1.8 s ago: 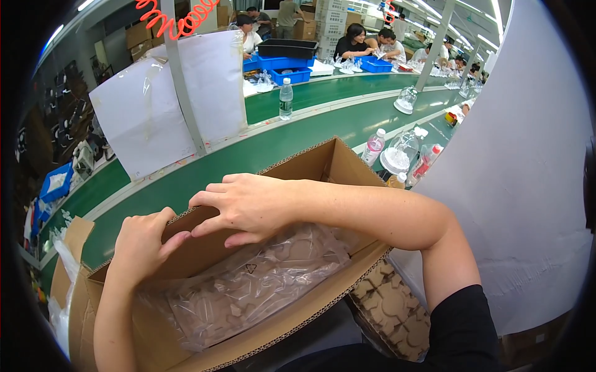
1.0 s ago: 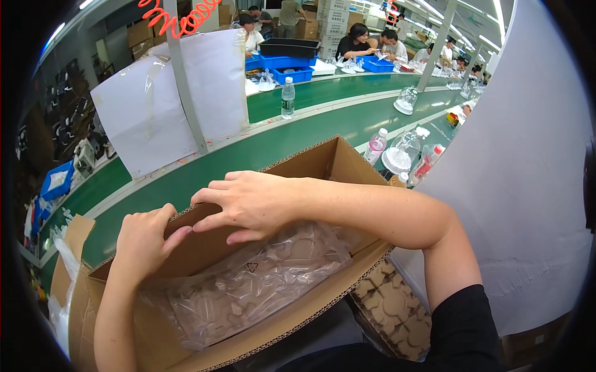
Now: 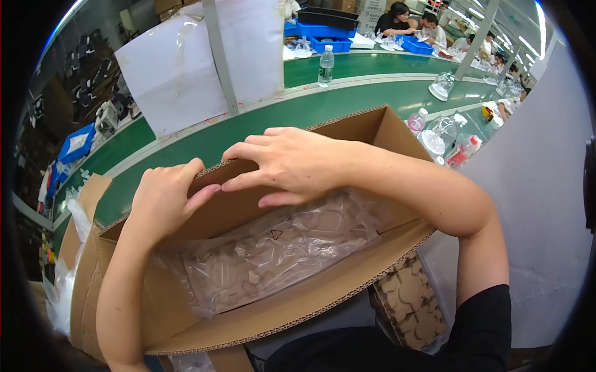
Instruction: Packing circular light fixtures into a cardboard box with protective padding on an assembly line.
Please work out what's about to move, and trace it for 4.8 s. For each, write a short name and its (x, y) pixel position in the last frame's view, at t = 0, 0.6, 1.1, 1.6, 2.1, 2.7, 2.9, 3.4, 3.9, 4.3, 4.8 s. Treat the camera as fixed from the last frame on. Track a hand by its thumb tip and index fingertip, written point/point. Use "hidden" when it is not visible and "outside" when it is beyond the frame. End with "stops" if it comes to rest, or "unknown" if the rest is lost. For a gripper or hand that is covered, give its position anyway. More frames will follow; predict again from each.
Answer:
open brown cardboard box with padding: (265, 232) (263, 232) (263, 232) (264, 232) (256, 236) (255, 238) (254, 239) (252, 243) (251, 242) (254, 242) (243, 249)
right hand: (263, 203)/(226, 189) (263, 202)/(226, 188) (262, 201)/(224, 188) (262, 201)/(225, 187) (266, 198)/(230, 186) (266, 194)/(227, 183) (267, 194)/(227, 183) (269, 194)/(227, 183) (267, 191)/(227, 181) (266, 192)/(227, 181) (280, 186)/(239, 176)

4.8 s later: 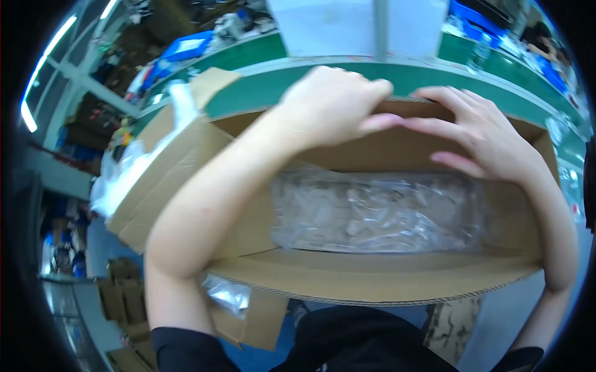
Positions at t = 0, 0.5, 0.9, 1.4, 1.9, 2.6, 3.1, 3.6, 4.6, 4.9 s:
open brown cardboard box with padding: (377, 200) (371, 199) (401, 196) (412, 194) (413, 193) (411, 193) (409, 198) (405, 194) stops
left hand: (393, 122)/(368, 101) (393, 125)/(367, 105) (378, 126)/(360, 105) (368, 124)/(351, 105) (370, 125)/(353, 104) stops
right hand: (441, 154)/(411, 123) (440, 157)/(412, 124) (421, 159)/(395, 127) stops

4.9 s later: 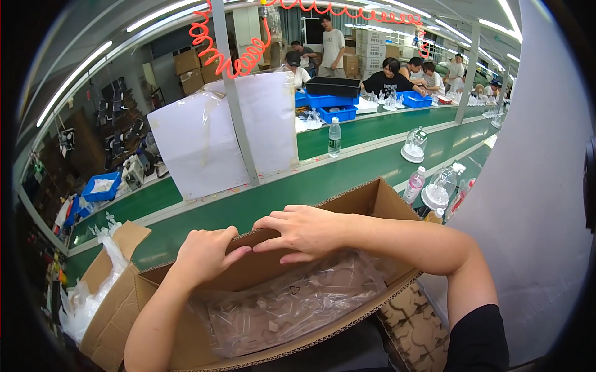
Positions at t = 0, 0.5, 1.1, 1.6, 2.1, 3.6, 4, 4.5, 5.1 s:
open brown cardboard box with padding: (285, 285) (285, 286) (288, 284) (288, 283) (271, 294) (260, 297) (260, 298) (260, 298) (256, 295)
right hand: (282, 261)/(256, 248) (283, 261)/(257, 249) (281, 262)/(255, 249) (282, 262)/(254, 249) (293, 261)/(262, 249) (305, 251)/(273, 240) stops

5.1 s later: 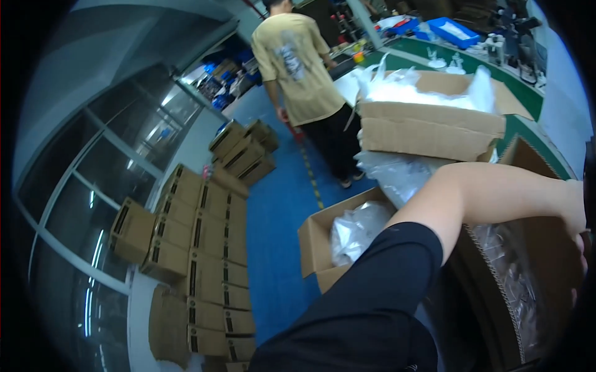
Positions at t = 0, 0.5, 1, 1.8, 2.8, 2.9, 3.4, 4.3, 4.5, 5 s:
open brown cardboard box with padding: (521, 260) (524, 269) (536, 274) (541, 284) (528, 266) (524, 266) (526, 272) (545, 291) (550, 287) (557, 291)
left hand: (575, 249)/(576, 222) (577, 255)/(577, 230) (576, 247)/(575, 222) (571, 240)/(572, 219) (573, 253)/(573, 228) (572, 255)/(572, 229) (565, 266)/(569, 237) (569, 254)/(572, 228) (565, 241)/(568, 216) (563, 244)/(568, 220)

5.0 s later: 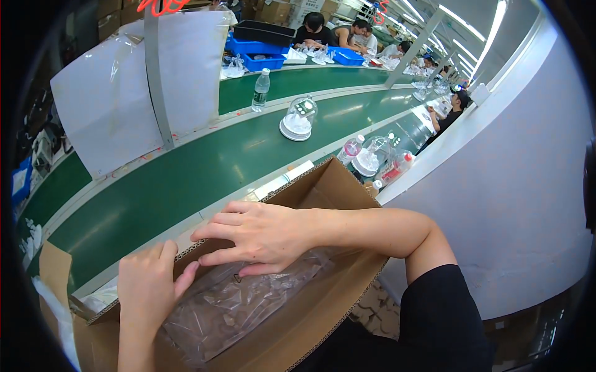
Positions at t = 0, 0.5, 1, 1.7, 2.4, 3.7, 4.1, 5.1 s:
left hand: (193, 267)/(169, 261) (190, 265)/(166, 262) (191, 261)/(165, 261) (186, 257)/(164, 259) (185, 256)/(164, 258) (190, 255)/(166, 256) (188, 257)/(166, 257) (193, 256)/(167, 255)

